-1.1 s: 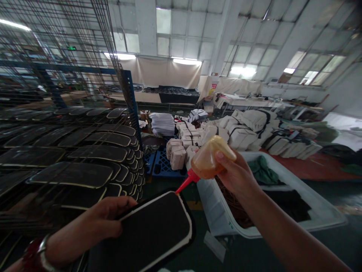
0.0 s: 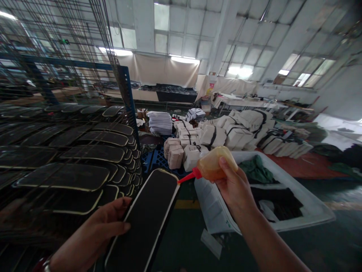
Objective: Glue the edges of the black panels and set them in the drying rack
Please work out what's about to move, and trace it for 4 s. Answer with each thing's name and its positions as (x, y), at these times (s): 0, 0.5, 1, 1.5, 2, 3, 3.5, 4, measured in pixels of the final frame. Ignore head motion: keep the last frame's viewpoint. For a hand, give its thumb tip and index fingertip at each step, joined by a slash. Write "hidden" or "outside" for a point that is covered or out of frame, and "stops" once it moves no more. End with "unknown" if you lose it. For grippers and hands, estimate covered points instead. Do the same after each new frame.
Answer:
glue squeeze bottle with red nozzle: (214, 165) (204, 181) (198, 202) (200, 207) (221, 203) (210, 203) (193, 205) (205, 200)
black panel with white edging: (144, 223) (145, 228) (147, 221) (147, 205) (162, 191) (160, 179) (167, 180) (165, 214)
left hand: (136, 226)/(140, 208) (140, 222)/(141, 203) (142, 215)/(141, 199) (142, 203)/(141, 189) (154, 191)/(153, 181) (161, 185)/(157, 183) (176, 193)/(172, 189) (135, 209)/(145, 212)
right hand: (220, 159)/(218, 160) (210, 174)/(209, 173) (203, 197)/(203, 184) (206, 204)/(205, 188) (226, 202)/(232, 188) (217, 199)/(209, 193) (199, 197)/(191, 193) (201, 187)/(191, 188)

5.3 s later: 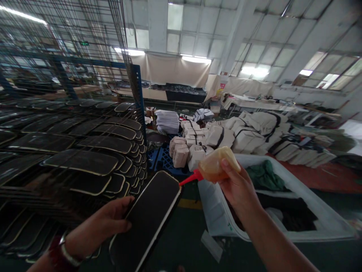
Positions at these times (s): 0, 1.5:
glue squeeze bottle with red nozzle: (215, 165) (205, 205)
black panel with white edging: (147, 221) (156, 205)
left hand: (139, 227)/(148, 206) (153, 202)/(155, 190)
right hand: (222, 161)/(220, 158) (211, 202)/(210, 187)

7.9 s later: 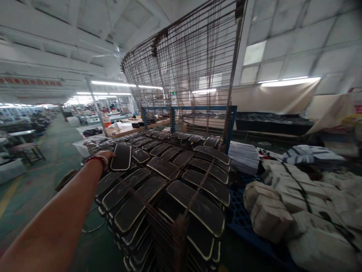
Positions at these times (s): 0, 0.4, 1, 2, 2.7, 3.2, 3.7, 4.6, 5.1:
black panel with white edging: hidden (176, 151) outside outside outside outside outside outside outside

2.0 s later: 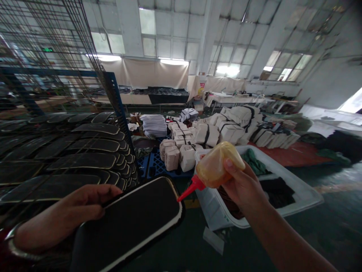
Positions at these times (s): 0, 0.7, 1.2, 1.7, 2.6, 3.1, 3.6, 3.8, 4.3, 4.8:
glue squeeze bottle with red nozzle: (216, 166) (209, 167) (199, 180) (198, 191) (217, 194) (222, 192) (211, 191) (200, 197) (195, 199) (216, 201)
black panel with white edging: (130, 225) (143, 214) (149, 211) (153, 202) (165, 184) (169, 183) (162, 172) (165, 170) (172, 172) (177, 196)
left hand: (113, 213)/(128, 200) (131, 214)/(136, 197) (139, 205)/(142, 191) (143, 198)/(146, 186) (156, 188)/(151, 183) (160, 187)/(157, 181) (163, 181)/(159, 176) (173, 180)/(169, 178) (184, 182)/(180, 182) (151, 182)/(160, 186)
right hand: (226, 159)/(219, 152) (214, 160)/(213, 160) (205, 173)/(204, 173) (203, 185)/(203, 177) (222, 192)/(228, 181) (227, 191)/(233, 181) (217, 186)/(213, 182) (207, 191)/(201, 186) (202, 191)/(196, 187) (218, 187)/(208, 185)

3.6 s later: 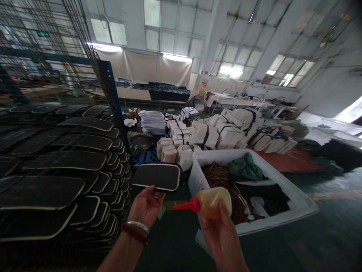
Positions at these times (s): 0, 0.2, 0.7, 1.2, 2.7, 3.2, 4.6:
glue squeeze bottle with red nozzle: (210, 204) (198, 211) (192, 212) (216, 218) (232, 179) (233, 185) (219, 215)
black panel with white edging: (157, 178) (160, 176) (167, 178) (171, 208) (160, 227) (163, 224) (167, 216)
left hand: (156, 188)/(153, 182) (168, 186)/(164, 184) (180, 191)/(176, 190) (143, 189)/(153, 195) (147, 229)/(155, 213) (155, 227)/(158, 213) (163, 215)/(162, 200)
right hand: (218, 201)/(213, 193) (206, 205)/(199, 197) (201, 206)/(194, 198) (219, 202)/(207, 196) (241, 175)/(238, 167) (242, 179)/(237, 177) (227, 211)/(228, 198)

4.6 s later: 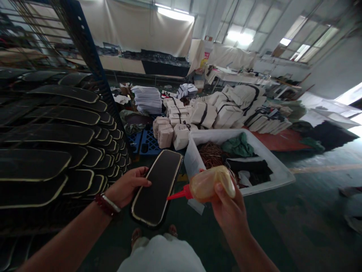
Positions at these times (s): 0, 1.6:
glue squeeze bottle with red nozzle: (209, 185) (205, 155)
black panel with white edging: (158, 187) (169, 183)
left hand: (153, 186)/(154, 173) (166, 189)/(165, 173)
right hand: (217, 182)/(219, 170) (206, 153)/(209, 145)

